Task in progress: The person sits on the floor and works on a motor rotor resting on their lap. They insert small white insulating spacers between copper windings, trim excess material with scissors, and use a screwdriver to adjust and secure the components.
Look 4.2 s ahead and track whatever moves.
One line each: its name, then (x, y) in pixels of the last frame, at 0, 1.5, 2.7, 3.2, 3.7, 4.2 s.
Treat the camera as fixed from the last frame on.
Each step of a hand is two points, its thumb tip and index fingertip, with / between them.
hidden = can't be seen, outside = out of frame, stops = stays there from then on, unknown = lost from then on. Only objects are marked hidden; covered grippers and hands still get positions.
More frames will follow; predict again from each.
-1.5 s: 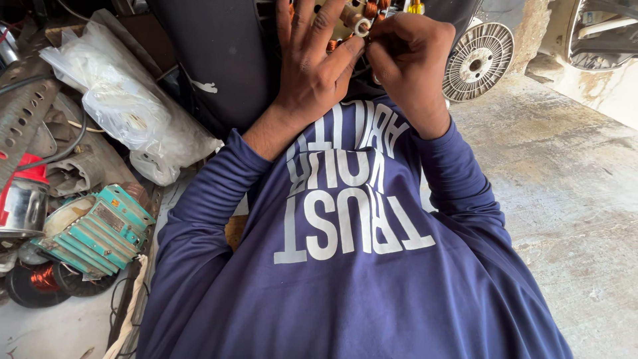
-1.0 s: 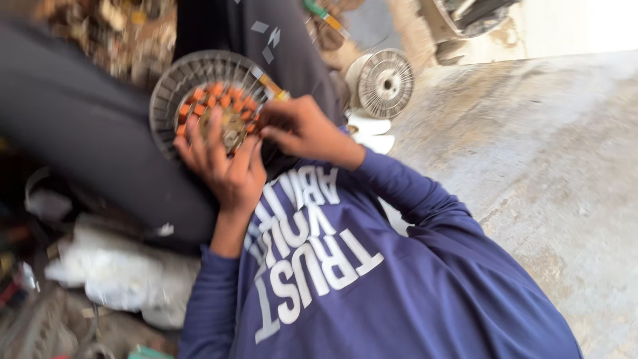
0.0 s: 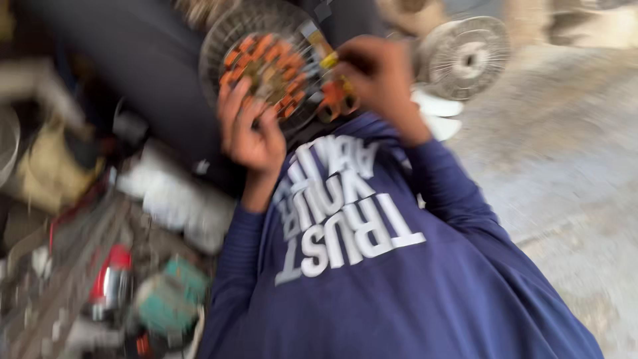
copper-wound motor rotor: (263, 78) (263, 102) (266, 75) stops
left hand: (272, 110)/(266, 105) (202, 95)/(216, 87) (272, 97)/(256, 82) (287, 96)/(277, 90) (281, 102)/(280, 101) (246, 79)/(239, 72)
right hand: (339, 75)/(341, 67) (264, 175)/(250, 128) (294, 109)/(294, 105) (292, 85)/(283, 78) (324, 60)/(328, 58) (337, 60)/(338, 57)

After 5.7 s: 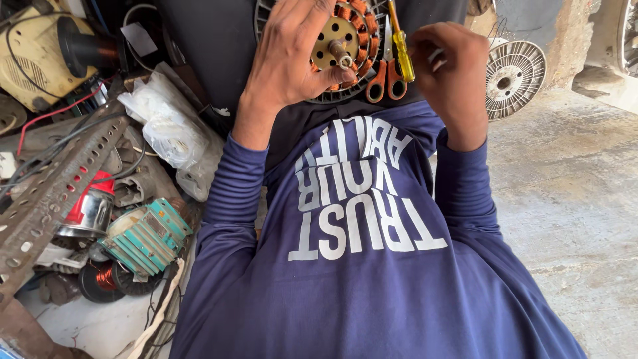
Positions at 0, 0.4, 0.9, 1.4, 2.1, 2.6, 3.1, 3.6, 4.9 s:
copper-wound motor rotor: (334, 42) (330, 46) (333, 43) (330, 47) (281, 77) (301, 91) (304, 86) (308, 86) (313, 90)
yellow-handled screwdriver: (401, 44) (407, 50) (384, 45) (447, 22) (393, 99) (360, 86) (411, 70) (411, 103) (376, 110)
left hand: (351, 83)/outside (357, 81)/outside (361, 82)/outside (363, 60)/outside (265, 51)/(306, 26) (283, 62)/(324, 37) (283, 62)/(330, 39) (285, 59)/(333, 36) (294, 66)/(340, 40)
right hand: (410, 50)/(412, 43) (416, 65)/(410, 36) (391, 60)/(388, 30) (453, 46)/(459, 18) (391, 111)/(398, 98) (366, 105)/(365, 92) (418, 84)/(422, 68) (401, 107)/(403, 97) (372, 106)/(376, 111)

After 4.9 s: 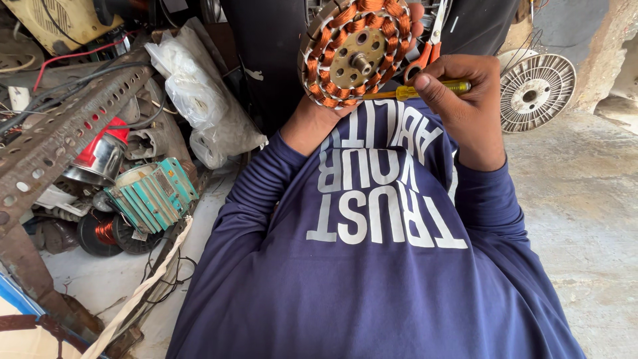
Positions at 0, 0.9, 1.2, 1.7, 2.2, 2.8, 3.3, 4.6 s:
copper-wound motor rotor: (356, 54) (341, 44) (343, 44) (343, 52) (348, 56) (345, 56) (342, 52) (334, 40)
yellow-handled screwdriver: (411, 92) (439, 82) (387, 99) (430, 58) (403, 48) (412, 58) (440, 43) (468, 35)
left hand: (342, 24)/(395, 5) (328, 14)/outside (327, 11)/outside (338, 21)/(381, 4) (342, 26)/(381, 10) (333, 30)/(375, 7) (333, 25)/(370, 2) (323, 13)/outside
right hand: (415, 78)/(416, 87) (459, 76)/(447, 82) (393, 108)/(399, 94) (433, 70)/(442, 53) (413, 59)/(413, 48) (419, 68)/(427, 59) (449, 51)/(453, 42) (461, 42)/(475, 37)

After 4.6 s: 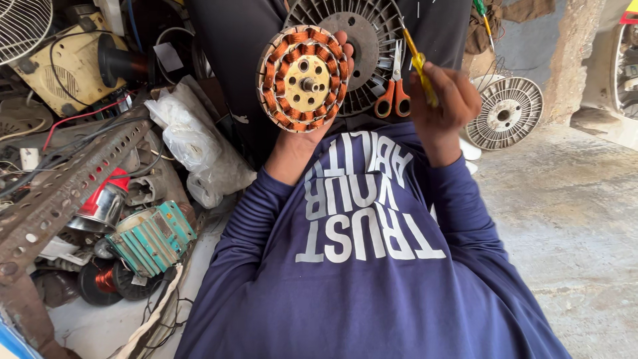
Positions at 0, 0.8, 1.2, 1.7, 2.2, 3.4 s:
copper-wound motor rotor: (304, 80) (325, 47) (335, 43) (339, 60) (327, 60) (321, 52)
yellow-handled screwdriver: (421, 64) (401, 56) stops
left hand: (292, 59)/(328, 36) (353, 54)/(346, 7) (346, 82)/(328, 59) (340, 94)/(331, 88) (339, 86)/(335, 81) (334, 89)/(326, 83)
right hand: (414, 71)/(423, 65) (363, 97)/(368, 79) (359, 85)/(365, 76) (348, 80)/(351, 68) (376, 76)/(384, 71) (387, 69)/(392, 69)

